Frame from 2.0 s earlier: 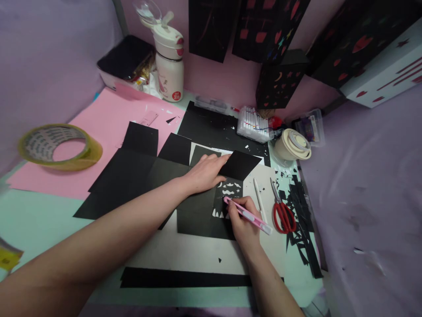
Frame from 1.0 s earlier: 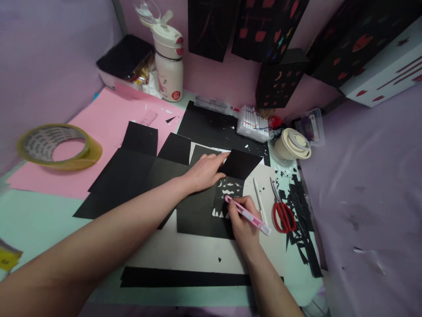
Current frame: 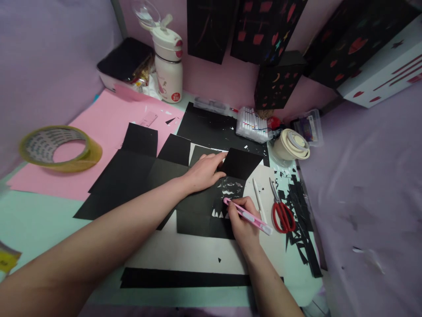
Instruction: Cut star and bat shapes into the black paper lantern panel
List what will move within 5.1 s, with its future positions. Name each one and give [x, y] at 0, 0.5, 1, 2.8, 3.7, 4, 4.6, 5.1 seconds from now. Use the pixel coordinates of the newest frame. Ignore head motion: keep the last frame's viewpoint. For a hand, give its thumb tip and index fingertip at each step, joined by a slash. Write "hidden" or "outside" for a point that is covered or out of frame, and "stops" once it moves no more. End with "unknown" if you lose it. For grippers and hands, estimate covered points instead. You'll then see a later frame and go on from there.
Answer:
pink craft knife: [248, 216] [249, 216] [262, 220] hidden [252, 198] [260, 201] [259, 202] [259, 204]
left hand: [224, 173]/[229, 160] [224, 173]/[230, 160] [224, 173]/[227, 163] [223, 166]/[223, 151] [223, 161]/[223, 147] [217, 178]/[224, 161] [227, 241]/[235, 240] [219, 229]/[231, 227]
right hand: [231, 203]/[232, 208] [231, 202]/[232, 208] [250, 201]/[253, 194] [243, 197]/[247, 190] [243, 189]/[251, 189] [248, 190]/[255, 189] stops

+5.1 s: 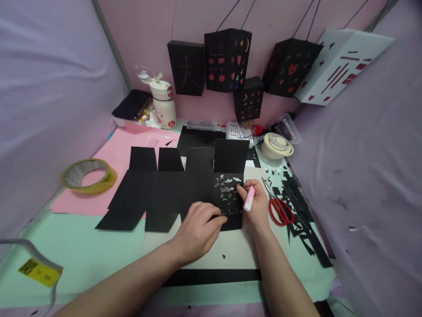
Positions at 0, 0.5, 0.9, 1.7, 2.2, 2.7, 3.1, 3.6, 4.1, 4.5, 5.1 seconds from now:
pink craft knife: [249, 198] [267, 203] [253, 195] [244, 205] [244, 205] [245, 205] [247, 204] [246, 205] [246, 204] [246, 202] [246, 193]
left hand: [217, 223]/[227, 219] [220, 228]/[222, 214] [221, 230]/[222, 215] [219, 229]/[223, 215] [219, 228]/[223, 216] [219, 228]/[223, 217] [219, 228]/[223, 216] [219, 227]/[223, 216] [219, 228]/[222, 216] [220, 231]/[221, 216] [225, 240]/[220, 218]
right hand: [238, 186]/[245, 188] [258, 184]/[255, 183] [234, 190]/[230, 192] [228, 199]/[227, 201] [227, 199]/[227, 202] [228, 199]/[228, 201] [230, 197]/[230, 200] [230, 198]/[231, 201] [230, 198]/[229, 201] [230, 197]/[229, 199] [231, 192]/[233, 198]

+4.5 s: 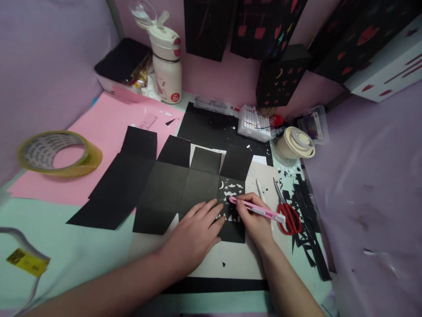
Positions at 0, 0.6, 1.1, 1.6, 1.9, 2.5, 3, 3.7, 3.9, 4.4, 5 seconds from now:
pink craft knife: [257, 210] [258, 198] [255, 199] [255, 199] [255, 200] [254, 199] [257, 200] stops
left hand: [221, 236]/[225, 219] [226, 246]/[223, 221] stops

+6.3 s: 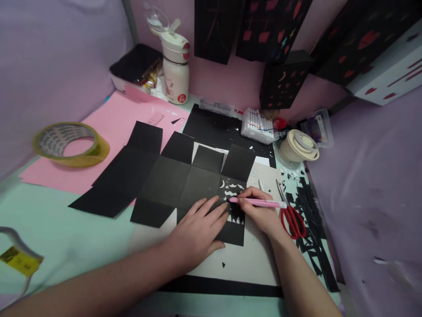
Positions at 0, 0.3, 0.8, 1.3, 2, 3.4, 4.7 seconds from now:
pink craft knife: [258, 202] [257, 204] [254, 205] [254, 200] [274, 210] [263, 229] [260, 226]
black paper lantern template: [174, 183] [175, 183] [175, 186] [172, 190] [166, 196] [157, 209] [160, 205]
left hand: [227, 244]/[229, 217] [226, 243]/[229, 217] [225, 242]/[229, 216] [224, 238]/[226, 216] [214, 228]/[217, 221] [204, 220]/[202, 227] [204, 224]/[217, 216]
right hand: [240, 200]/[240, 202] [240, 201]/[241, 203] [248, 195]/[250, 187] [247, 193]/[257, 191] [251, 203]/[259, 199] [243, 218]/[253, 214] [242, 218]/[252, 211]

